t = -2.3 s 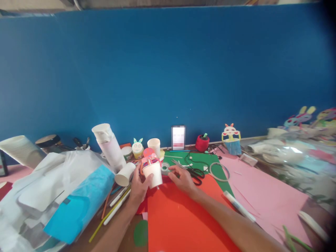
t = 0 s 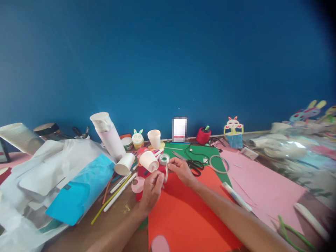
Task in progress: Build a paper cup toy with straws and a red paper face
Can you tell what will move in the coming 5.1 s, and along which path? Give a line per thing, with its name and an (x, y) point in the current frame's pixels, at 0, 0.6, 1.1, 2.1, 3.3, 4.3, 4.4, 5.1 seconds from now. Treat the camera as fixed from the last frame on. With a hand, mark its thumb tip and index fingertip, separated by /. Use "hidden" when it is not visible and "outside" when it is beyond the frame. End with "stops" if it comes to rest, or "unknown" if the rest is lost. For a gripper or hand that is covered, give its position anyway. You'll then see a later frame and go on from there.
short white strip: (166, 173) (166, 168) (166, 169) (170, 168) (171, 159) stops
blue straw: hidden hidden hidden hidden (127, 223) (145, 179) (146, 176) (142, 177)
left hand: (163, 174)/(166, 182) (167, 175)/(165, 178) (166, 177)/(164, 181) (165, 174)/(165, 181) (138, 136)/(145, 142) (156, 177)/(158, 189) (157, 183)/(160, 194) (149, 175)/(155, 176)
right hand: (168, 165)/(169, 166) (167, 168)/(168, 170) (167, 168)/(169, 170) (175, 158)/(176, 160) (143, 236)/(134, 234) (161, 184)/(156, 182) (162, 181)/(158, 179) (162, 185)/(161, 186)

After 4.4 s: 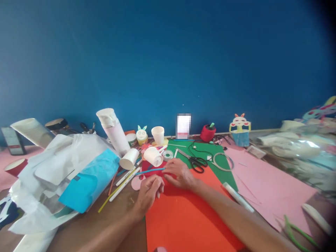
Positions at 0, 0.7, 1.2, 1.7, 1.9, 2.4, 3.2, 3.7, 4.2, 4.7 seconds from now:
blue straw: (150, 171) (146, 172) (142, 167) (137, 162) (137, 160) (139, 159) (138, 162) (139, 161) (136, 170) (136, 170)
left hand: (161, 177)/(163, 188) (153, 170)/(159, 172) (145, 164)/(149, 171) (146, 164)/(146, 163) (146, 166)/(147, 163) (143, 161)/(146, 170) (140, 170)/(134, 175) (144, 175)/(137, 181) (166, 186)/(158, 194) (164, 184)/(155, 191)
right hand: (166, 177)/(161, 174) (165, 180)/(164, 181) (173, 175)/(171, 174) (178, 171)/(176, 170) (178, 170)/(176, 170) (177, 170)/(175, 169) (177, 165)/(175, 166) (176, 158)/(173, 157) (173, 162)/(170, 157) (173, 162)/(171, 156)

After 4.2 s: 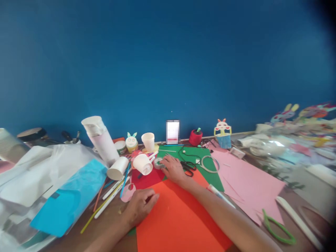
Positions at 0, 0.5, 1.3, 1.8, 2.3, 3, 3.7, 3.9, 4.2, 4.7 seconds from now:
black-handled scissors: (187, 166) (187, 166) (187, 166) (187, 166) (187, 166) (185, 166) (183, 165) (181, 164) (182, 165) (182, 160)
left hand: (157, 194)/(149, 204) (156, 192)/(147, 200) (155, 191)/(147, 200) (154, 191)/(146, 200) (152, 187)/(147, 198) stops
right hand: (164, 168)/(161, 163) (165, 168)/(162, 162) (166, 166)/(164, 162) (166, 166)/(165, 162) (167, 166)/(165, 161) (176, 156)/(173, 156) (178, 158)/(179, 160) (177, 161)/(179, 161) (180, 162)/(181, 162) (185, 161)/(185, 162)

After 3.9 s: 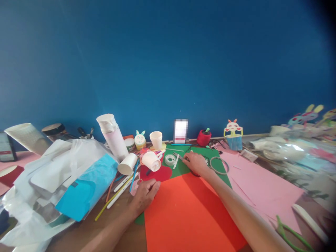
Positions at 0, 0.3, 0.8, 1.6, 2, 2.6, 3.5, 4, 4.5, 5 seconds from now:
black-handled scissors: (189, 163) (190, 164) (190, 159) (187, 175) (192, 175) (199, 174) stops
paper bunny face with green ears: (140, 139) (140, 139) (140, 139) (140, 139) (140, 139) (140, 139) (138, 137) (169, 189) (172, 195) (173, 190)
left hand: (159, 183)/(154, 194) (159, 183)/(154, 194) (159, 183)/(154, 194) (152, 176)/(151, 188) (158, 183)/(157, 195) (159, 182)/(158, 195) (159, 182)/(158, 195) (154, 175)/(158, 179) (155, 188)/(159, 185) (167, 218)/(172, 202)
right hand: (184, 160)/(186, 160) (187, 161)/(188, 162) (192, 160)/(192, 162) (192, 177)/(189, 176) (180, 163)/(177, 163) (144, 148)/(142, 145) (141, 144)/(139, 139) (180, 193)/(174, 188) (183, 199)/(176, 195) (185, 194)/(180, 191)

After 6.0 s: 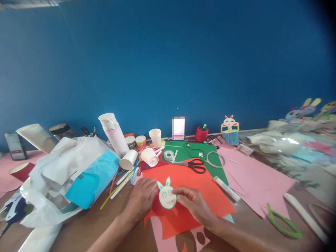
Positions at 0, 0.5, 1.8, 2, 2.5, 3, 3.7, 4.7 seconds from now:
paper bunny face with green ears: (167, 196) (168, 191) (167, 192) (167, 193) (169, 192) (169, 195) (171, 200) (171, 203)
large orange-red paper sheet: (185, 195) (185, 191) (183, 170) (180, 171) stops
left hand: (155, 190)/(160, 187) (165, 210)/(167, 185) (156, 174)/(161, 169) (156, 179)/(161, 176) (168, 204)/(172, 194) (174, 229)/(174, 202) (178, 243)/(175, 211) (176, 240)/(176, 212)

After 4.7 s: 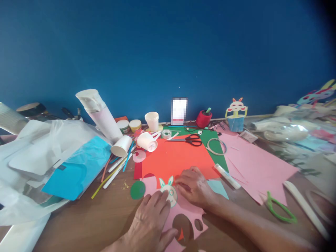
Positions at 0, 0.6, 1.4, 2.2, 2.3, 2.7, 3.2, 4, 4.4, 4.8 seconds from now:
left hand: (173, 230)/(174, 202) (173, 230)/(174, 203) (172, 232)/(173, 202) (172, 233)/(173, 201) (172, 232)/(173, 200) (177, 228)/(175, 199) (176, 227)/(175, 195) stops
right hand: (179, 184)/(176, 184) (179, 187)/(176, 189) (180, 183)/(177, 183) (181, 183)/(179, 184) (181, 183)/(179, 184) (180, 182)/(177, 183) (194, 152)/(192, 154) (203, 155)/(201, 156) stops

